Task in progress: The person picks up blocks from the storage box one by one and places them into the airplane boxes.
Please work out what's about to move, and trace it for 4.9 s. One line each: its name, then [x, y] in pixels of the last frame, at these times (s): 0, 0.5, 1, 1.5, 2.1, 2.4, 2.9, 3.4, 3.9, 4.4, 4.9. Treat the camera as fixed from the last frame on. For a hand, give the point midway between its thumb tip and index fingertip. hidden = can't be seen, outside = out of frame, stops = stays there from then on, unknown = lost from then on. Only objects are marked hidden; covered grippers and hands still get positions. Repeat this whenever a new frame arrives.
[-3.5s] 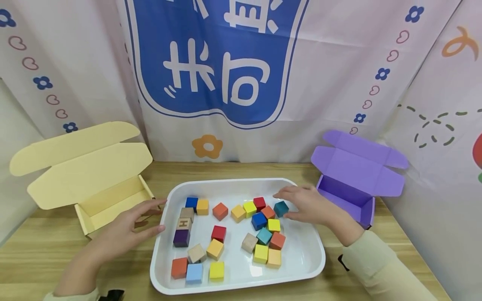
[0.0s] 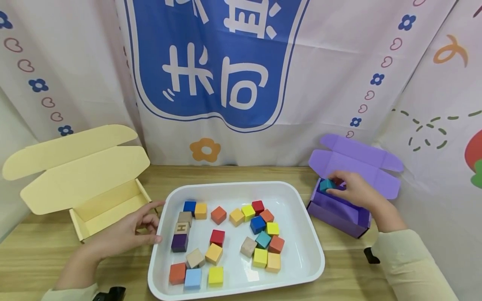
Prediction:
teal wooden cube: [326, 186] [326, 191] [324, 193] [322, 194] stops
right hand: [319, 187] [318, 192] [314, 193] [312, 194] [316, 188] [310, 187] [290, 210] [277, 229] [271, 242] [269, 246] [271, 246]

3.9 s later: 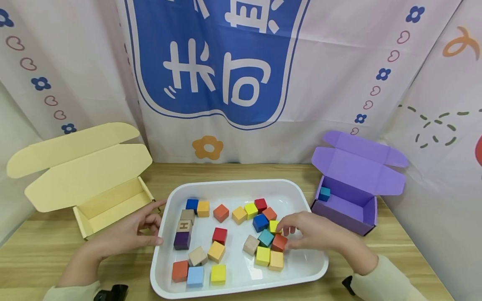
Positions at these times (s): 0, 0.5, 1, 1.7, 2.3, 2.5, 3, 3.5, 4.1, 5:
red-orange wooden cube: [279, 242] [279, 243] [280, 244] [285, 233] [318, 200] [328, 193] [341, 189] [343, 189] [342, 194] [335, 199]
right hand: [273, 241] [272, 244] [274, 244] [280, 232] [315, 201] [325, 194] [338, 189] [338, 190] [337, 193] [329, 198]

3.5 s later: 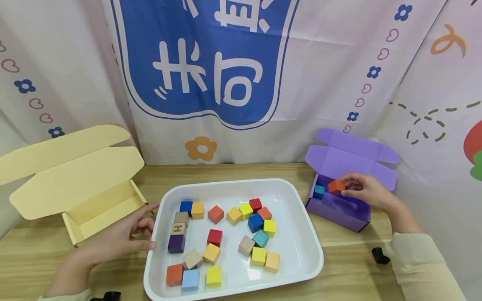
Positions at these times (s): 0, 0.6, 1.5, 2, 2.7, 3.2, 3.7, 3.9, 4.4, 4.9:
red-orange wooden cube: [337, 187] [336, 192] [330, 197] stops
right hand: [333, 188] [331, 191] [323, 196] [324, 196] [327, 187] [318, 180] [293, 192] [283, 204] [267, 223] [262, 229]

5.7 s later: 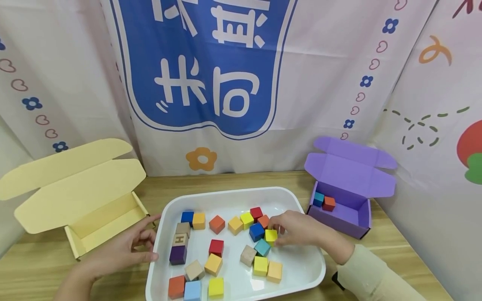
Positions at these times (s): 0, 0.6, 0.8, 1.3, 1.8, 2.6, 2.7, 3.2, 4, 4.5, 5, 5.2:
yellow wooden cube: [271, 237] [271, 237] [272, 236] [277, 226] [291, 210] [322, 195] [325, 195] [343, 193] [344, 198] [343, 202] [339, 206] [339, 206]
right hand: [263, 238] [264, 238] [264, 237] [271, 228] [287, 211] [317, 197] [320, 196] [338, 194] [339, 199] [337, 201] [333, 206] [333, 207]

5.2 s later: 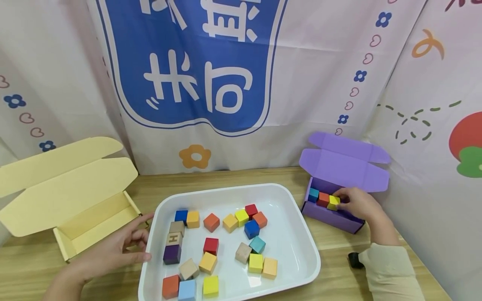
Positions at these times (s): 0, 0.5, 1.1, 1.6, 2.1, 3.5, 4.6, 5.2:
light orange wooden cube: [270, 268] [270, 268] [270, 268] [270, 268] [270, 268] [270, 264] [276, 238] [303, 212]
right hand: [327, 203] [327, 200] [323, 190] [291, 208] [266, 245] [259, 266] [269, 239] [296, 213]

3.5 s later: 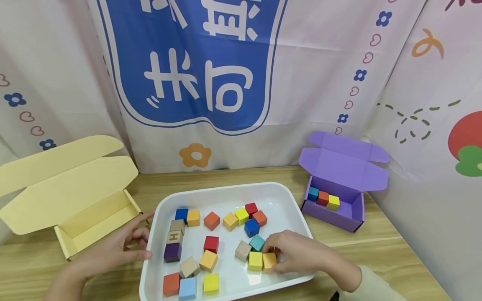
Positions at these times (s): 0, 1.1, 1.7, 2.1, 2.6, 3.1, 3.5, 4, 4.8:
light orange wooden cube: [270, 262] [276, 236] [302, 210] [324, 198] [327, 194] [322, 196] [316, 198] [314, 199] [312, 201]
right hand: [259, 264] [269, 238] [296, 212] [319, 199] [322, 194] [316, 196] [311, 198] stops

